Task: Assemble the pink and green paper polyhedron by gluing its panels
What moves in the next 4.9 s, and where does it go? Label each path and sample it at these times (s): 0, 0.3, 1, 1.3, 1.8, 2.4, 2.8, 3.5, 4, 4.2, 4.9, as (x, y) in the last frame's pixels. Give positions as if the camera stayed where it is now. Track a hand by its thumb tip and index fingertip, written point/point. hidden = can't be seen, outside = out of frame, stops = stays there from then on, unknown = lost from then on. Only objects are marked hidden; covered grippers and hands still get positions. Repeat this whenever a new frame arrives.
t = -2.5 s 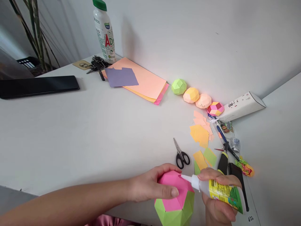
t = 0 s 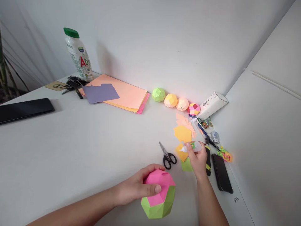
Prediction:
pink and green paper polyhedron: (159, 194) (158, 194) (158, 202) (158, 205) (157, 205) (158, 205) (158, 204) (159, 198) (159, 193) (158, 193) (158, 189)
glue bottle with yellow label: (192, 148) (189, 147) (186, 153) (183, 155) (184, 156) (184, 159) (184, 158) (200, 160) (191, 182) (190, 183) (189, 180)
small orange rectangular paper scrap: (182, 153) (181, 154) (173, 165) (171, 168) (172, 168) (172, 168) (174, 165) (182, 152) stops
left hand: (161, 187)/(165, 171) (163, 188)/(165, 172) (158, 206)/(167, 172) (159, 211)/(165, 169) (158, 211)/(162, 168) (156, 211)/(165, 170) (156, 206)/(167, 169) (161, 189)/(166, 173) (161, 185)/(165, 172) (161, 187)/(165, 172) (160, 184)/(164, 169)
right hand: (186, 144)/(189, 144) (186, 143)/(190, 144) (187, 147)/(184, 149) (183, 150)/(181, 152) (185, 151)/(182, 153) (188, 144)/(181, 151) (186, 144)/(182, 152) (210, 159)/(198, 153) (199, 202)/(192, 174) (194, 205)/(190, 175) (192, 204)/(191, 173)

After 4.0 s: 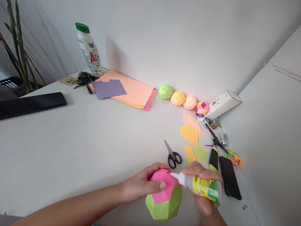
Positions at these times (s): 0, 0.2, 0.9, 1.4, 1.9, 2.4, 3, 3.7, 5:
pink and green paper polyhedron: (164, 194) (164, 194) (163, 189) (163, 188) (163, 189) (163, 189) (164, 190) (165, 191) (166, 176)
glue bottle with yellow label: (200, 186) (198, 187) (197, 184) (197, 183) (197, 184) (198, 184) (200, 191) (211, 172) (185, 165)
left hand: (167, 186)/(170, 172) (167, 188)/(170, 172) (167, 185)/(169, 168) (166, 184)/(169, 167) (166, 184)/(169, 167) (167, 185)/(169, 167) (166, 188)/(169, 167) (162, 208)/(170, 166) (162, 161)/(167, 160)
right hand: (209, 209)/(201, 178) (204, 212)/(199, 178) (201, 211)/(200, 177) (201, 203)/(199, 176) (201, 205)/(200, 176) (199, 206)/(201, 177) (195, 213)/(201, 182) (204, 176)/(216, 168) (184, 172)/(184, 158)

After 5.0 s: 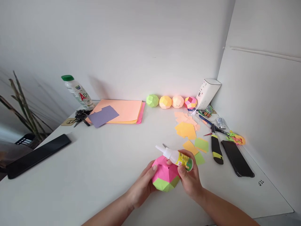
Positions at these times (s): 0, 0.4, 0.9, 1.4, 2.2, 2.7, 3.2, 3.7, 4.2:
pink and green paper polyhedron: (166, 174) (165, 181) (166, 183) (167, 183) (167, 176) (163, 173) (164, 180) (162, 186) (159, 185)
glue bottle with yellow label: (179, 159) (174, 166) (175, 166) (177, 167) (185, 162) (179, 167) (188, 163) (189, 162) (190, 139)
left hand: (158, 162)/(167, 160) (161, 164)/(168, 164) (161, 168)/(169, 167) (161, 169)/(170, 166) (157, 161)/(165, 163) (162, 177)/(161, 156) (157, 167)/(167, 166) (155, 162)/(173, 177) (150, 160)/(168, 173)
right hand: (178, 165)/(178, 153) (176, 176)/(179, 160) (178, 176)/(179, 160) (180, 177)/(182, 160) (182, 171)/(184, 156) (177, 175)/(179, 159) (188, 171)/(186, 156) (191, 162)/(187, 156) (186, 144)/(186, 140)

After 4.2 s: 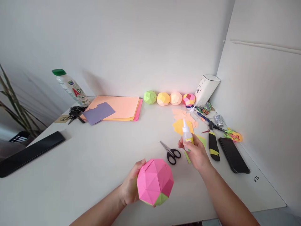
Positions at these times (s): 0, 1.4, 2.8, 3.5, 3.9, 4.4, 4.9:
pink and green paper polyhedron: (155, 182) (152, 173) (160, 176) (155, 166) (154, 167) (160, 180) (161, 183)
glue bottle with yellow label: (187, 137) (155, 158) stops
small black-handled scissors: (170, 153) (169, 152) (171, 146) (182, 156) (183, 158) (178, 169) (176, 176)
left hand: (147, 158)/(164, 171) (138, 156)/(159, 160) (150, 169)/(161, 156) (156, 172)/(150, 149) (157, 175)/(149, 150) (153, 170)/(163, 162) (154, 174)/(163, 164)
right hand: (183, 141)/(184, 138) (175, 156)/(171, 154) (177, 154)/(168, 146) (183, 153)/(185, 147) (186, 155)/(186, 150) (185, 167)/(182, 161) (187, 174)/(181, 174)

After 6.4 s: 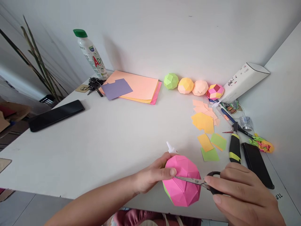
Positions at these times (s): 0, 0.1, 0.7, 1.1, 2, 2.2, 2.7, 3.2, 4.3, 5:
pink and green paper polyhedron: (182, 181) (182, 181) (181, 180) (180, 180) (179, 179) (179, 179) (178, 178) (179, 181) (182, 199) (181, 199)
small black-handled scissors: (202, 183) (203, 183) (203, 182) (209, 178) (206, 173) (205, 173) (205, 174) (207, 175) (192, 142) (187, 143)
left hand: (178, 171)/(185, 161) (178, 171)/(184, 161) (177, 171)/(184, 160) (176, 160)/(191, 167) (173, 155)/(186, 166) (173, 155)/(185, 165) (173, 154)/(185, 165) (174, 155)/(187, 170) (177, 179)/(192, 172) (171, 186)/(190, 169)
right hand: (220, 191)/(219, 205) (219, 192)/(218, 204) (223, 187)/(218, 199) (228, 180)/(223, 192) (225, 184)/(212, 189) (221, 181)/(212, 191) (216, 178)/(210, 191) (215, 178)/(212, 192) (195, 145)/(188, 141) (183, 159)/(177, 153)

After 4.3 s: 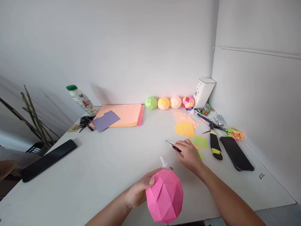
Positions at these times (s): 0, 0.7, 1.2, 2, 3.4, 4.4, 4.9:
pink and green paper polyhedron: (165, 196) (160, 193) (161, 177) (164, 180) stops
glue bottle with yellow label: (165, 165) (164, 161) (186, 148) (183, 160) (183, 163) (184, 163) (184, 166)
left hand: (155, 179)/(174, 172) (148, 184)/(169, 169) (151, 155)/(169, 167) (157, 156)/(174, 174) (156, 156)/(174, 171) stops
right hand: (178, 149)/(172, 148) (165, 163)/(162, 161) (184, 155)/(185, 143) (181, 165)/(181, 154) (181, 174)/(181, 158) stops

